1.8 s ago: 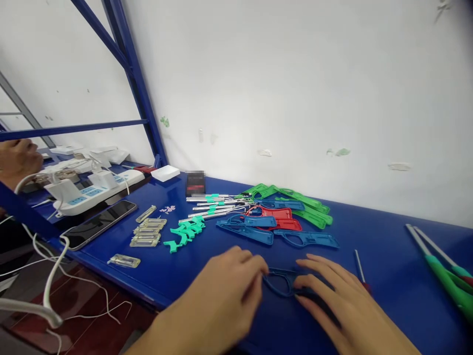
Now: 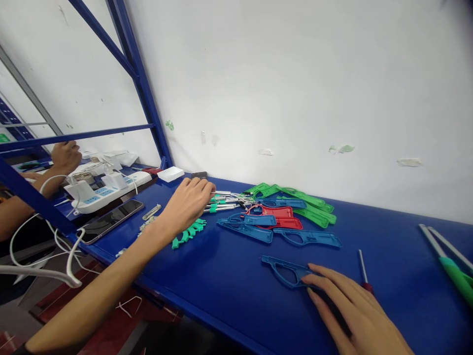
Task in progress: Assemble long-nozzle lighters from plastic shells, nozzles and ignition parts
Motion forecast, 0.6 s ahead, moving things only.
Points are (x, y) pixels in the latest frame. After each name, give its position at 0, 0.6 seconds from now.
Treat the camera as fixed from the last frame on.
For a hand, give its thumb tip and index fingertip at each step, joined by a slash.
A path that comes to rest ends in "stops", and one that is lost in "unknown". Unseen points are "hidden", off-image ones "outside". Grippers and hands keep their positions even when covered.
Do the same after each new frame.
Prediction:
metal nozzle with green collar and wires: (218, 195) (248, 223)
left hand: (214, 201)/(214, 189) (229, 221)/(233, 219)
right hand: (316, 299)/(305, 277) (322, 301)/(327, 264)

